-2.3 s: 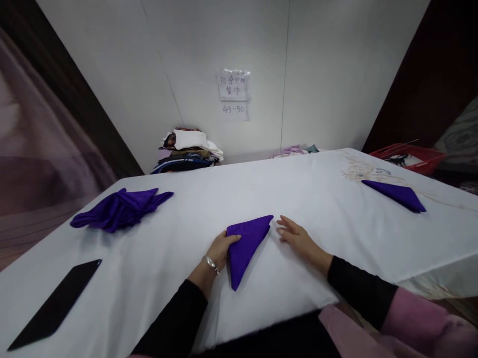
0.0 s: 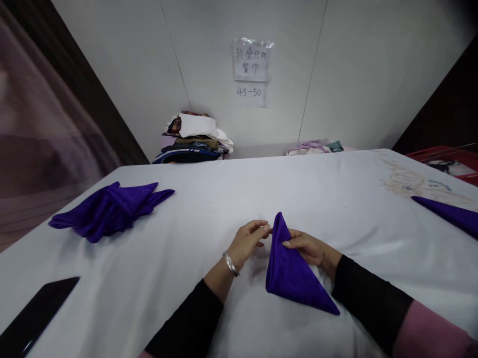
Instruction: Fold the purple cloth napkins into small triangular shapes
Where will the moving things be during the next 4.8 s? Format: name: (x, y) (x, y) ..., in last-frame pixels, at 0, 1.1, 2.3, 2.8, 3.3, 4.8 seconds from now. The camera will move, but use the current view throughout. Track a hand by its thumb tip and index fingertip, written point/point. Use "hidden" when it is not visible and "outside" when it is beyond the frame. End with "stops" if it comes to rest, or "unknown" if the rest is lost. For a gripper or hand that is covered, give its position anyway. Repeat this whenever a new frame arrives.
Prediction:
purple cloth napkin: (291, 274) (299, 306) (297, 301) (297, 301) (297, 301) (285, 292)
left hand: (270, 225)/(270, 225) (273, 239)/(276, 237) (269, 238)/(272, 235) (269, 237)/(274, 232) (268, 237)/(270, 235) (262, 233)/(261, 222)
right hand: (285, 247)/(271, 234) (285, 276)/(268, 269) (284, 273)/(270, 268) (284, 273)/(274, 272) (283, 273)/(270, 269) (273, 268)/(257, 249)

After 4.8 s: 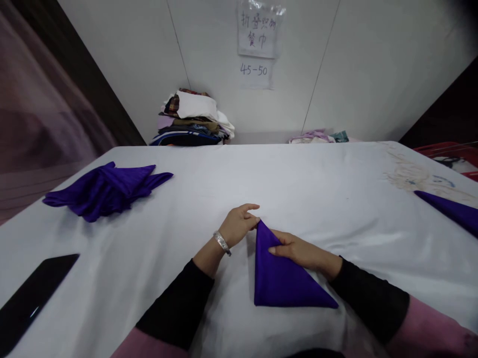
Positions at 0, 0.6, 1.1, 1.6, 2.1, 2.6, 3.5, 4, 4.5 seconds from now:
purple cloth napkin: (282, 276) (282, 275) (282, 273) (281, 274) (281, 273) (280, 271) (276, 246) (275, 247) (276, 256)
right hand: (271, 254)/(256, 235) (270, 251)/(257, 227) (271, 249)/(259, 224) stops

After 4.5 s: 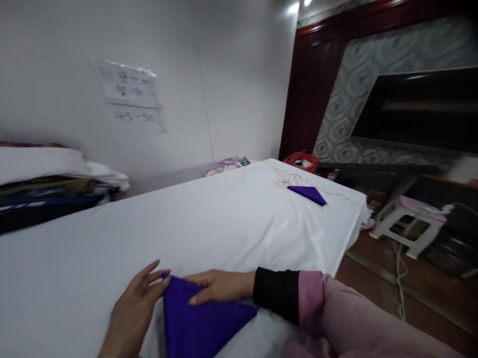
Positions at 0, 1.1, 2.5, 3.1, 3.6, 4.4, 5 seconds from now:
purple cloth napkin: (196, 320) (200, 339) (200, 338) (199, 339) (199, 338) (199, 335) (197, 331)
left hand: (170, 275)/(161, 262) (164, 282)/(160, 275) (170, 280)/(165, 275) (170, 279)/(165, 274) (170, 279)/(166, 273) (179, 281)/(170, 271) (176, 283)/(165, 271)
right hand: (186, 312)/(172, 294) (186, 320)/(170, 307) (186, 319)/(170, 304) (187, 318)/(171, 292) (188, 318)/(172, 292) (187, 313)/(175, 284) (189, 314)/(180, 280)

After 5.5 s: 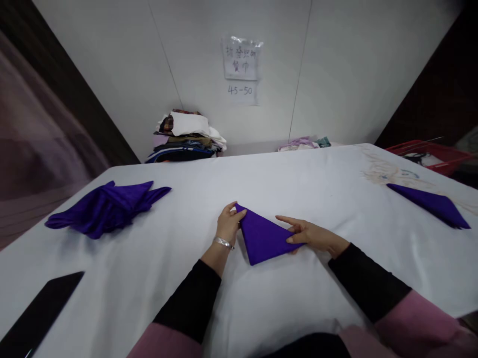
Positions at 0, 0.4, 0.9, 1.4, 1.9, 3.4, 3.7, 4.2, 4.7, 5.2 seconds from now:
purple cloth napkin: (263, 239) (273, 223) (269, 228) (276, 230) (273, 227) (273, 234) (274, 234) (275, 234) (269, 236) (284, 239)
left hand: (248, 210)/(238, 202) (250, 212)/(242, 202) (249, 212)/(245, 203) (252, 219)/(246, 206) (248, 222)/(246, 209) (249, 219)/(247, 208) (249, 220)/(247, 208) (254, 217)/(248, 206) (267, 217)/(261, 202) (268, 215)/(259, 196)
right hand: (289, 242)/(276, 217) (301, 210)/(297, 201) (292, 221)/(290, 212) (296, 216)/(302, 197) (265, 247)/(259, 222) (299, 220)/(292, 215) (300, 221)/(294, 217) (306, 239)/(299, 234) (296, 244)/(286, 238) (307, 242)/(288, 237)

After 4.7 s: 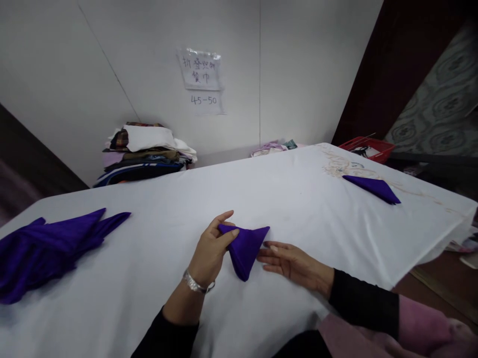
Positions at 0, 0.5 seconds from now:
purple cloth napkin: (244, 248) (258, 248)

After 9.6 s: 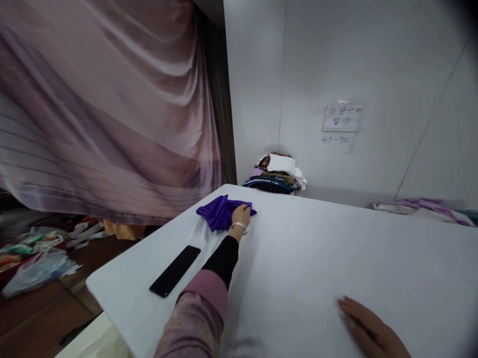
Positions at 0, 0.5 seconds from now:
purple cloth napkin: (274, 243) (365, 310)
right hand: (350, 323)/(341, 306) (391, 293)/(382, 278)

